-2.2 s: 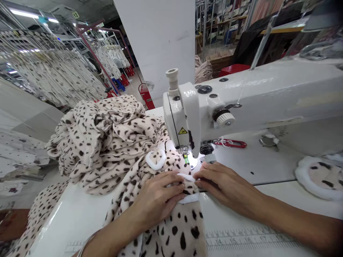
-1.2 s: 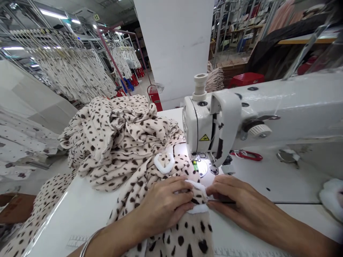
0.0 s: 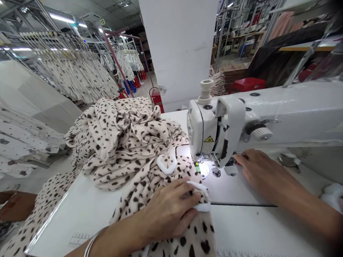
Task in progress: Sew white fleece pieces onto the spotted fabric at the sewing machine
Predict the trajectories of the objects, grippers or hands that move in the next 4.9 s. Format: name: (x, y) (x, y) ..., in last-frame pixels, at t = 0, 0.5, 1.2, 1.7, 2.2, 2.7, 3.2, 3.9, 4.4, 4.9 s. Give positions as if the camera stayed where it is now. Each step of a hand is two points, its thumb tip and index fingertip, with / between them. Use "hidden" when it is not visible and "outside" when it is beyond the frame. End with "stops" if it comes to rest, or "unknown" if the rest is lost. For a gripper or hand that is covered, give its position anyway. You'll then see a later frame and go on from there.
spotted fleece garment: (169, 218) (171, 213) (171, 209) (175, 205) (177, 205) (177, 209) (175, 211) (175, 208) (175, 210) (176, 210)
white-edged fleece ear piece: (200, 197) (202, 196) (201, 192) (200, 181) (199, 178) (199, 177) (198, 176) (198, 175) (198, 174) (198, 172)
red thread snips: (236, 158) (236, 164) (220, 192) (216, 179) (213, 175) (213, 174) (212, 175) (211, 172) stops
left hand: (198, 208)/(202, 198) (199, 206)/(202, 196) (199, 200)/(201, 193) (196, 187)/(202, 180) (196, 182)/(198, 177) (196, 181)/(199, 177) (195, 182)/(198, 177) (196, 178)/(199, 177) (191, 176)/(199, 178) (194, 175)/(199, 174)
right hand: (249, 163)/(238, 164) (246, 170)/(235, 164) (218, 189)/(218, 195) (219, 178)/(215, 181) (214, 174)/(223, 184) (214, 173)/(226, 184) (214, 173)/(219, 180) (214, 170)/(231, 183) (214, 172)/(226, 184) (213, 169)/(227, 181)

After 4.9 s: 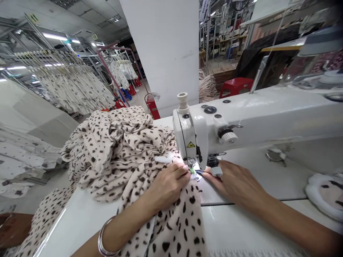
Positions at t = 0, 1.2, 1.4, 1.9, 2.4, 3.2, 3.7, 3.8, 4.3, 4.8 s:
spotted fleece garment: (171, 216) (169, 215) (168, 215) (168, 219) outside outside outside outside outside hidden
white-edged fleece ear piece: (191, 175) hidden hidden hidden (185, 232) outside outside outside outside outside
red thread snips: (204, 174) hidden hidden hidden (227, 179) (236, 170) stops
left hand: (187, 178)/(192, 177) (181, 170)/(187, 177) (180, 170)/(188, 176) (178, 172)/(190, 173) (168, 229)/(185, 224) (139, 248)/(143, 256) (131, 237)/(134, 188) (134, 237)/(138, 186) outside outside
right hand: (206, 171)/(219, 182) (224, 163)/(217, 159) (224, 166)/(212, 157) (225, 165)/(215, 155) (220, 175)/(216, 173) outside outside outside outside unknown

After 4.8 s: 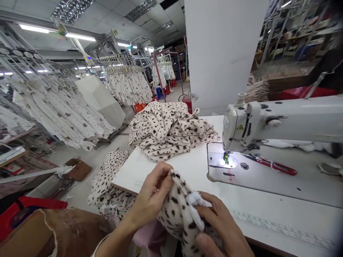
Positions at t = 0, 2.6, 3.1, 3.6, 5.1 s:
spotted fleece garment: (180, 213) (154, 230) (126, 239) outside hidden
white-edged fleece ear piece: (198, 208) hidden hidden hidden outside
left hand: (172, 173)/(174, 179) (146, 203)/(154, 205) (128, 214)/(133, 212) (146, 223)/(147, 224) unknown

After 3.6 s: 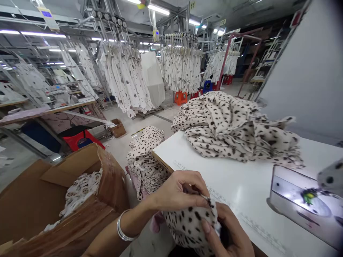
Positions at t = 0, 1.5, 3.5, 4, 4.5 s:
spotted fleece garment: (190, 225) hidden hidden outside outside

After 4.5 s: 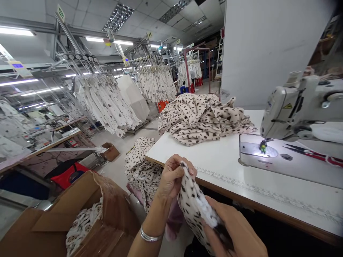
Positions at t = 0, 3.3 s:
spotted fleece garment: (194, 207) (206, 118)
left hand: (187, 168)/(184, 170) (232, 139)/(230, 145)

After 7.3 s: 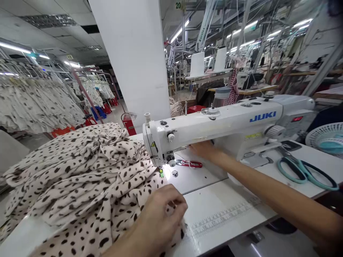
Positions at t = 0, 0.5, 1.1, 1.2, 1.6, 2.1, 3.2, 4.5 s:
white-edged fleece ear piece: (234, 173) (239, 178) (216, 181) (214, 182) (212, 176) (197, 181) (203, 185) (201, 187)
white-edged fleece ear piece: hidden (194, 181) (190, 181) (191, 181) (192, 180) (188, 185) (205, 199) (200, 195)
left hand: (183, 203)/(185, 211) (201, 183)/(199, 180) (196, 182)/(189, 175) (196, 182)/(190, 174) (196, 183)/(191, 170) (186, 174)/(193, 172) (207, 190)/(208, 186) (215, 199)/(206, 187)
right hand: (184, 145)/(184, 140) (230, 176)/(217, 171) (215, 174)/(213, 178) (209, 177)/(207, 181) (213, 182)/(206, 175) (196, 183)/(200, 182) (197, 187)/(196, 182) (206, 194)/(201, 184)

